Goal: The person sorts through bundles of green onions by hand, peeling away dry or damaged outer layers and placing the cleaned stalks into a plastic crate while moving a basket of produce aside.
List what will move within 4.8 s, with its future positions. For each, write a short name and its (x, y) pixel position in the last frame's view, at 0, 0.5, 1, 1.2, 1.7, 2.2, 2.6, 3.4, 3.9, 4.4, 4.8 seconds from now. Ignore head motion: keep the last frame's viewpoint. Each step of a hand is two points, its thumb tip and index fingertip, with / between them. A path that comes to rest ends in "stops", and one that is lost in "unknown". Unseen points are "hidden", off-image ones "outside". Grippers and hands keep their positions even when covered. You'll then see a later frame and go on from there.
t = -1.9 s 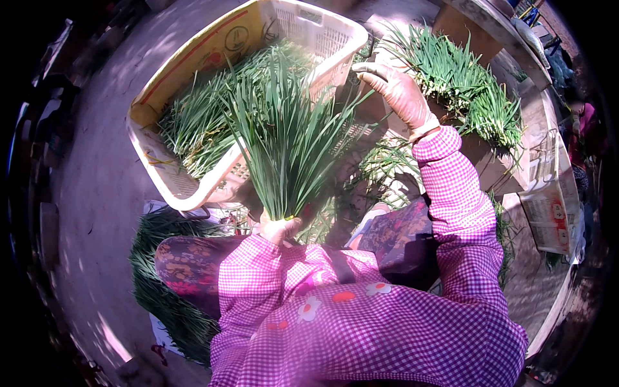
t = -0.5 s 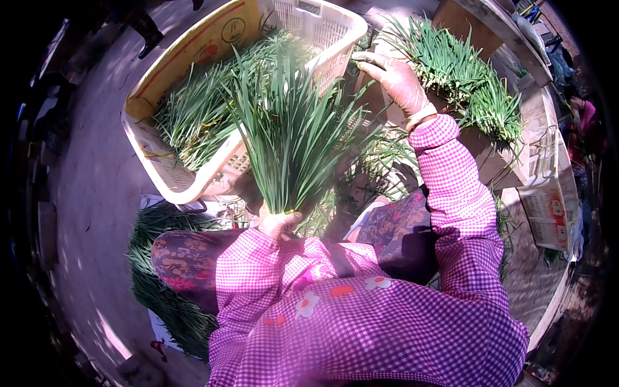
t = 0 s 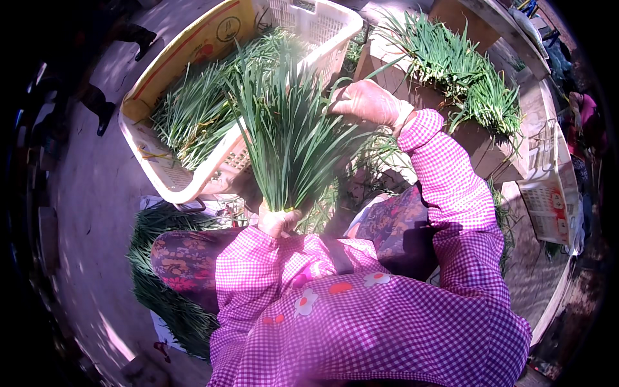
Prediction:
bunch of green onions: (285, 145) (282, 141) (295, 143) (294, 144) (292, 143) (292, 143) (301, 148) (300, 144) (301, 138) (290, 146) (293, 147)
single green onion stalk: hidden hidden hidden hidden hidden hidden hidden hidden hidden (384, 66) (416, 72)
left hand: (297, 215)/(291, 199) (294, 212)/(289, 201) (298, 217)/(291, 200) (298, 219)/(294, 201) (299, 218)/(294, 201) (299, 220)/(297, 205) (301, 225)/(300, 208) (306, 214)/(299, 195) (305, 213)/(300, 191) (298, 210)/(291, 195) (302, 209)/(296, 198)
right hand: (331, 115)/(334, 111) (363, 55)/(360, 54) (349, 67)/(350, 67) (339, 82)/(338, 79) (359, 66)/(361, 73) (371, 51)/(367, 63) (342, 83)/(342, 79) (346, 71)/(340, 66) (369, 49)/(361, 45) (465, 33)/(460, 29) (488, 50)/(483, 44)

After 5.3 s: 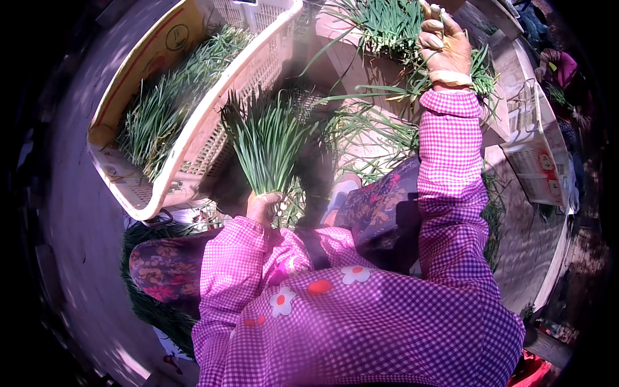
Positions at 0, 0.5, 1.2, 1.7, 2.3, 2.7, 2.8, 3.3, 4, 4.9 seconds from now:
bunch of green onions: (267, 150) (270, 132) (271, 142) (282, 130) (287, 135) (267, 127) (267, 126) (279, 132) stops
single green onion stalk: (410, 75) (320, 135) (365, 113) hidden hidden hidden hidden hidden hidden hidden
left hand: (277, 196)/(282, 190) (293, 179)/(297, 170) (289, 185)/(295, 182) (288, 195)/(280, 177) (289, 202)/(282, 180) (276, 195)/(264, 173) (275, 194)/(265, 174) (281, 197)/(274, 182) (278, 198)/(271, 177) (276, 198)/(268, 180)
right hand: (446, 19)/(437, 14) (325, 61)/(309, 63) (411, 52)/(398, 48) (343, 77)/(339, 70) (300, 113)/(305, 104) (404, 59)/(396, 61) (400, 61)/(400, 56) (314, 117)/(312, 102) (371, 66)/(379, 50) (388, 71)/(386, 60)

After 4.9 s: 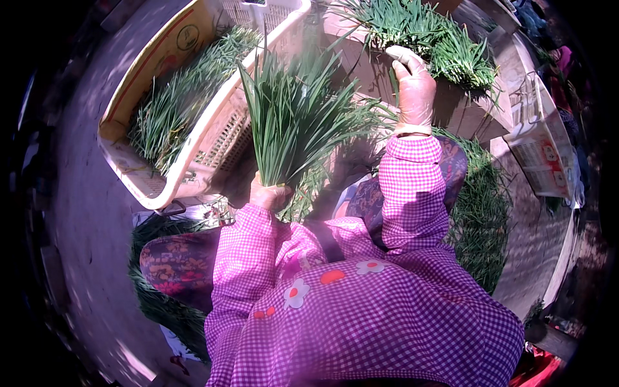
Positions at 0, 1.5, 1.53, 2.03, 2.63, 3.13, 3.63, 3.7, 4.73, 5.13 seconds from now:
left hand: (288, 190)/(279, 173) (282, 197)/(280, 180) (281, 197)/(280, 180) (284, 202)/(283, 175) (285, 196)/(279, 172) (285, 192)/(276, 165) (272, 173)/(271, 160) (271, 172)/(270, 160) (279, 176)/(271, 160) (276, 173)/(267, 162)
right hand: (392, 62)/(390, 52) (349, 96)/(350, 99) (349, 97)/(348, 100) (383, 67)/(378, 66) (388, 63)/(384, 64) (338, 87)/(346, 86) (314, 105)/(322, 102) (329, 90)/(336, 90) (349, 83)/(348, 76) (377, 68)/(372, 69)

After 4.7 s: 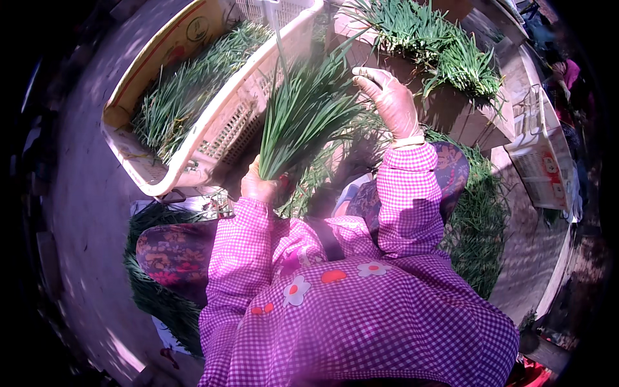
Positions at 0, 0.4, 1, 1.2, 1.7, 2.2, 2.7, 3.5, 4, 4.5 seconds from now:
bunch of green onions: (298, 118) (295, 118) (290, 119) (274, 111) (273, 112) (284, 121) (281, 123) (272, 121) (276, 124) (281, 138)
left hand: (282, 172)/(275, 155) (278, 168)/(271, 157) (265, 171)/(256, 153) (247, 175)/(239, 152) (242, 167)/(232, 149) (244, 180)/(232, 153) (237, 181)/(227, 149) (225, 173)/(211, 147) (222, 174)/(214, 147) (229, 172)/(226, 147)
right hand: (357, 82)/(356, 75) (385, 69)/(380, 70) (362, 77)/(364, 79) (391, 69)/(392, 61) (327, 101)/(330, 100) (403, 65)/(397, 61) (327, 99)/(330, 97) (317, 115)/(323, 104) (322, 100)/(327, 104) (310, 111)/(315, 96)

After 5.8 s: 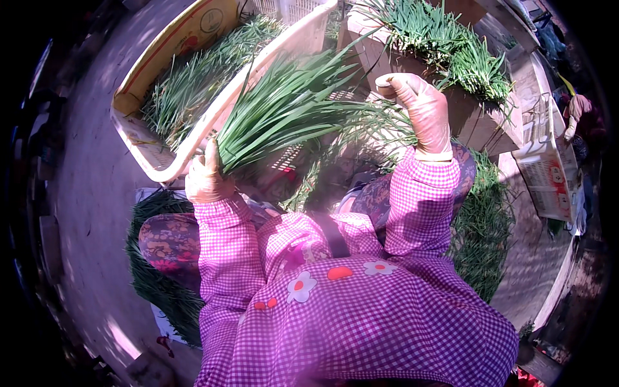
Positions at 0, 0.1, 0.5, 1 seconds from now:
right hand: (389, 83)/(384, 80) (358, 106)/(358, 98) (340, 103)/(338, 97) (345, 91)/(346, 84)

